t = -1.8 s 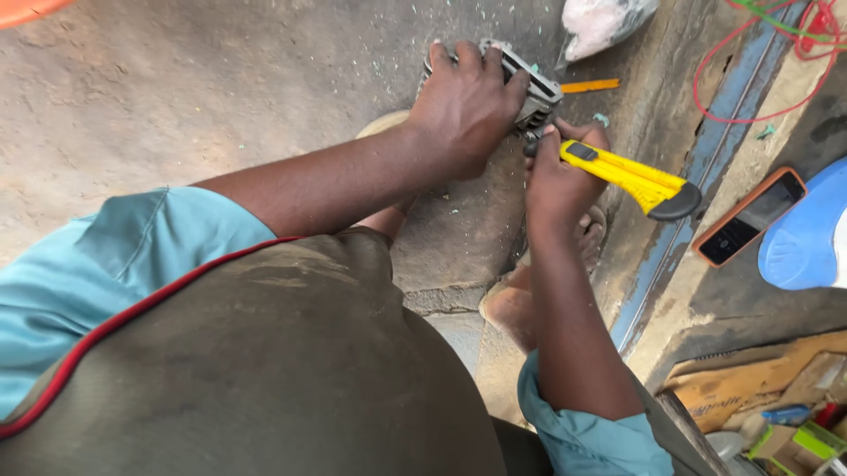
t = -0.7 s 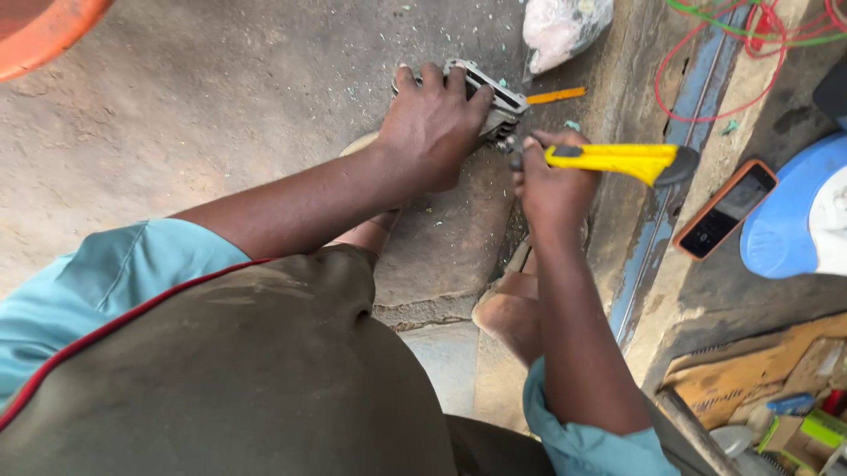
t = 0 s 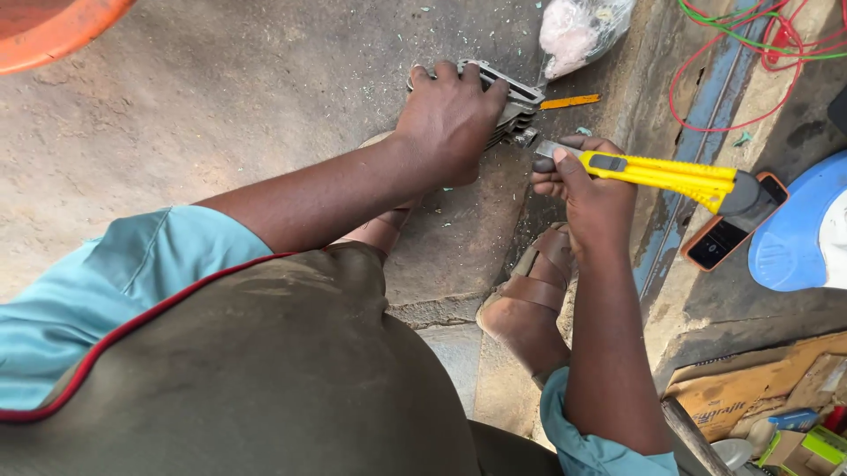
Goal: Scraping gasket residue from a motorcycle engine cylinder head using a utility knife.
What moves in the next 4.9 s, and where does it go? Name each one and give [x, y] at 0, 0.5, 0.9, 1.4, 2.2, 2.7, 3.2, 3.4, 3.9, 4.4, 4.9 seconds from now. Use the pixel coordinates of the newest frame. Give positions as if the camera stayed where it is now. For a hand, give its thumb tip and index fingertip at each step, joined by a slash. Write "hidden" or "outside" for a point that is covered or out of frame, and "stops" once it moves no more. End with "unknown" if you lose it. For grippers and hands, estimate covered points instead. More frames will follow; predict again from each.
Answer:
yellow utility knife: [666, 176] [622, 177] [585, 181] [611, 163] [599, 210] [670, 139] [644, 64] [623, 55] [665, 130] [637, 159] [632, 159]
finned metal engine cylinder head: [484, 106] [486, 105] [488, 106] [482, 105] [487, 107] [487, 107] [485, 106] [484, 107] [489, 88] stops
left hand: [458, 166]/[484, 88] [463, 164]/[487, 85] [467, 168]/[483, 91] [463, 160]/[487, 80] [463, 165]/[490, 85] [464, 160]/[492, 81] [464, 162]/[490, 80] [463, 162]/[492, 83] [474, 125]/[472, 89] stops
right hand: [560, 150]/[564, 142] [541, 146]/[550, 147] [531, 140]/[540, 141] [533, 135]/[543, 137] [552, 160]/[546, 148] [564, 135]/[576, 124] [551, 124]/[555, 130] [538, 128]/[543, 129] [552, 129]/[564, 118] [559, 113]/[574, 121] [555, 119]/[570, 130]

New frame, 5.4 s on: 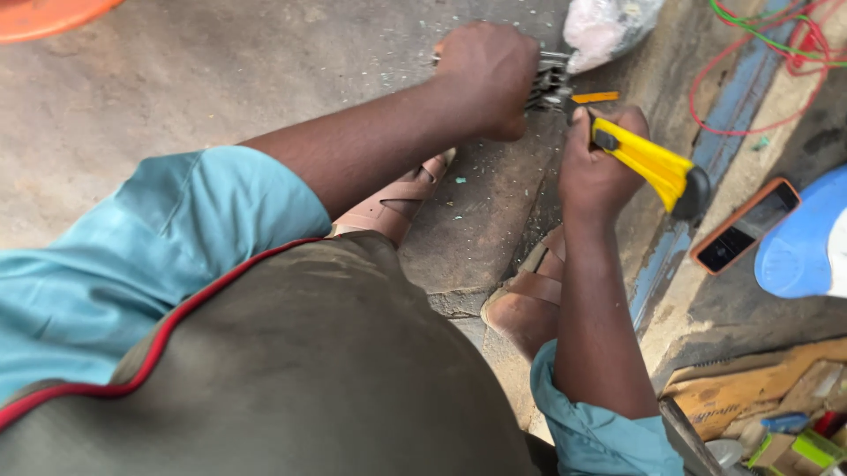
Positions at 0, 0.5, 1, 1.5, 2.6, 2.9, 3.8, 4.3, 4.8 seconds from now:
yellow utility knife: [646, 160] [667, 134] [652, 132] [636, 154] [618, 150] [632, 136] [603, 128] [632, 155] [602, 161]
left hand: [496, 104]/[486, 81] [499, 114]/[504, 63] [494, 132]/[509, 73] stops
right hand: [580, 112]/[596, 127] [569, 111]/[583, 117] [563, 114]/[578, 116] [555, 128]/[571, 126] [561, 118]/[577, 131] [562, 113]/[571, 122] [542, 123]/[545, 138] [564, 115]/[574, 130] [562, 120]/[573, 133]

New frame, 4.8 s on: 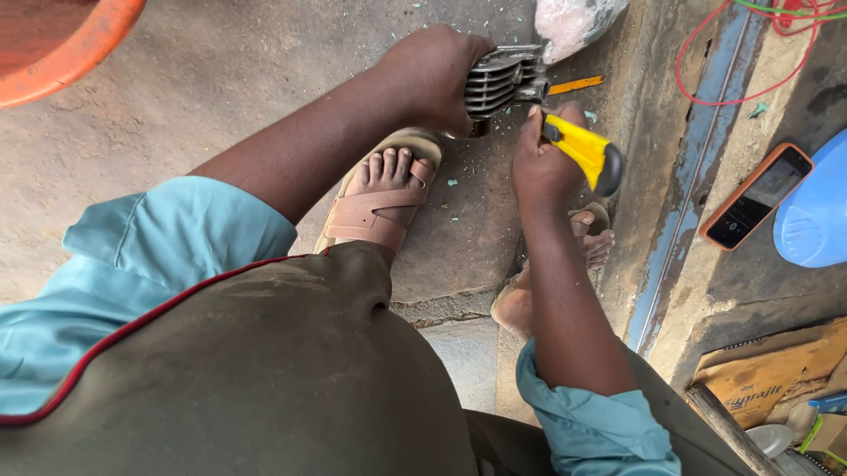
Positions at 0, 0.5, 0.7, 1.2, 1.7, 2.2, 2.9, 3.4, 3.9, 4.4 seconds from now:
yellow utility knife: [580, 147] [585, 135] [583, 126] [583, 114] [616, 143] [602, 115] [592, 121] [558, 129] [575, 153] [560, 142]
left hand: [460, 130]/[478, 74] [467, 130]/[480, 72] [466, 130]/[481, 71] [458, 128]/[478, 65] [467, 127]/[475, 69] [458, 129]/[480, 62] [448, 116]/[488, 38] [449, 113]/[483, 27] stops
right hand: [535, 111]/[546, 122] [529, 106]/[541, 119] [529, 105]/[544, 114] [528, 102]/[541, 106] [535, 124]/[544, 131] [523, 104]/[526, 109] [509, 106]/[510, 112] [503, 105]/[508, 114] [523, 110]/[521, 115] [518, 99]/[525, 115]

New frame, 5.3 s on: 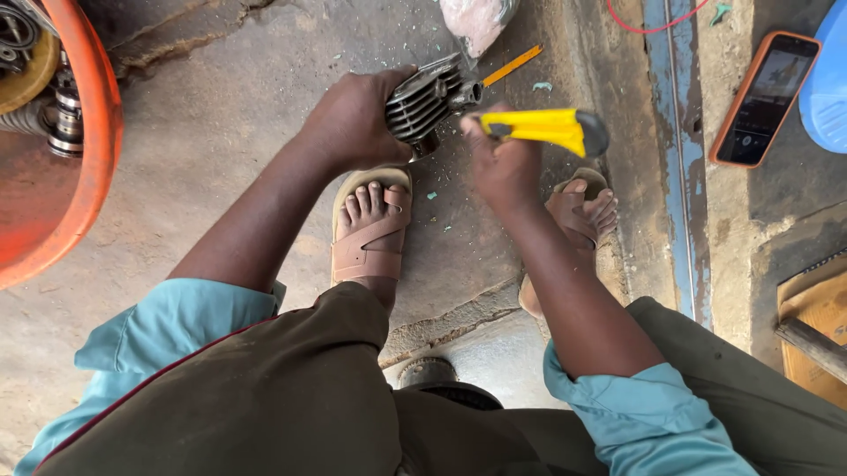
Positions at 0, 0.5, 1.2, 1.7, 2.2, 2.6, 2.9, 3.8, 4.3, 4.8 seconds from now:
yellow utility knife: [541, 127] [494, 138] [513, 137] [523, 135] [539, 114] [549, 95] [553, 90] [549, 117] [568, 92] [574, 89]
right hand: [465, 122]/[473, 128] [455, 122]/[464, 123] [465, 122]/[475, 126] [462, 122]/[475, 128] [469, 123]/[468, 129] [463, 118]/[460, 121] [474, 117]/[475, 124] [454, 131]/[454, 137] [474, 116]/[473, 126] [477, 117]/[476, 125]

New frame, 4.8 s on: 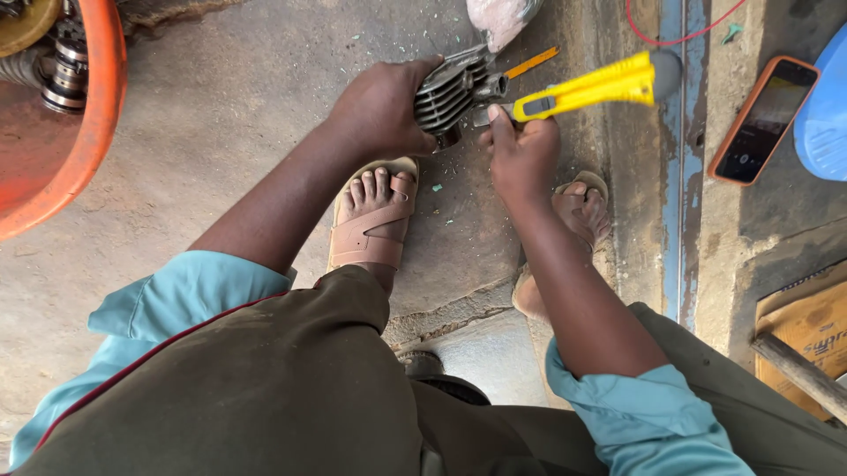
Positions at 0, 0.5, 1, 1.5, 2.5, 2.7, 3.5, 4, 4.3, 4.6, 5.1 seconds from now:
yellow utility knife: [592, 89] [592, 83] [586, 74] [568, 84] [611, 112] [640, 61] [563, 64] outside outside [612, 0] outside
left hand: [421, 144]/[433, 58] [430, 148]/[436, 56] [428, 138]/[418, 44] [435, 139]/[436, 56] [427, 140]/[426, 59] [428, 137]/[429, 60] [423, 123]/[430, 58] [421, 119]/[432, 60] [422, 122]/[433, 59] [424, 121]/[436, 56] [422, 128]/[435, 62]
right hand: [492, 109]/[490, 118] [497, 105]/[498, 111] [494, 94]/[494, 98] [481, 99]/[483, 101] [518, 98]/[520, 95] [529, 66]/[531, 59] [506, 66]/[510, 56] [503, 65]/[510, 55] [507, 61]/[511, 50] [507, 66]/[512, 57] [531, 33]/[538, 27]

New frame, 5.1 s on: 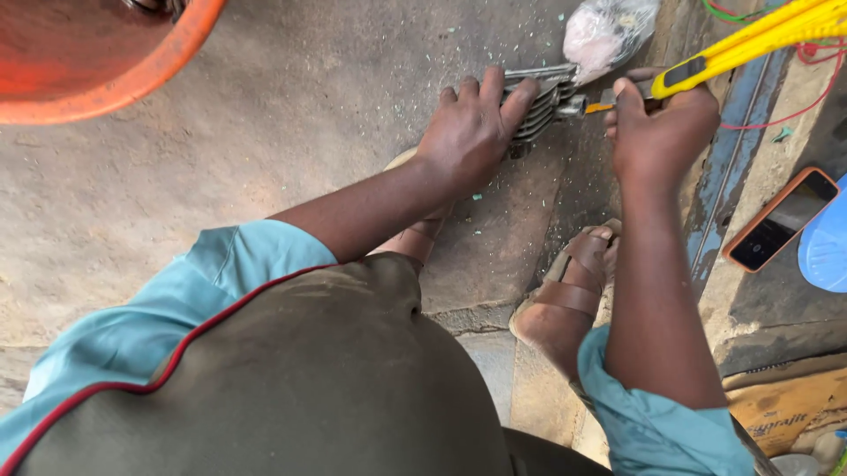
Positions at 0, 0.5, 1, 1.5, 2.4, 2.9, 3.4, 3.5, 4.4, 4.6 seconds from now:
yellow utility knife: [749, 44] [667, 209] [647, 208] [655, 186] [701, 159] [681, 141] [673, 157] [685, 151] [651, 190] [657, 179]
left hand: [486, 135]/[526, 78] [496, 113]/[545, 59] [521, 140]/[539, 71] [512, 143]/[534, 69] [515, 147]/[540, 64] [512, 149]/[533, 69] [512, 145]/[534, 68] [511, 144]/[534, 65] [520, 145]/[537, 70] [518, 147]/[538, 68]
right hand: [621, 81]/[630, 78] [592, 152]/[598, 152] [576, 155]/[584, 153] [569, 154]/[579, 147] [584, 151]/[596, 149] [574, 146]/[587, 145] [568, 149]/[584, 147] [576, 146]/[593, 142] [566, 153]/[580, 149] [582, 148]/[596, 146]

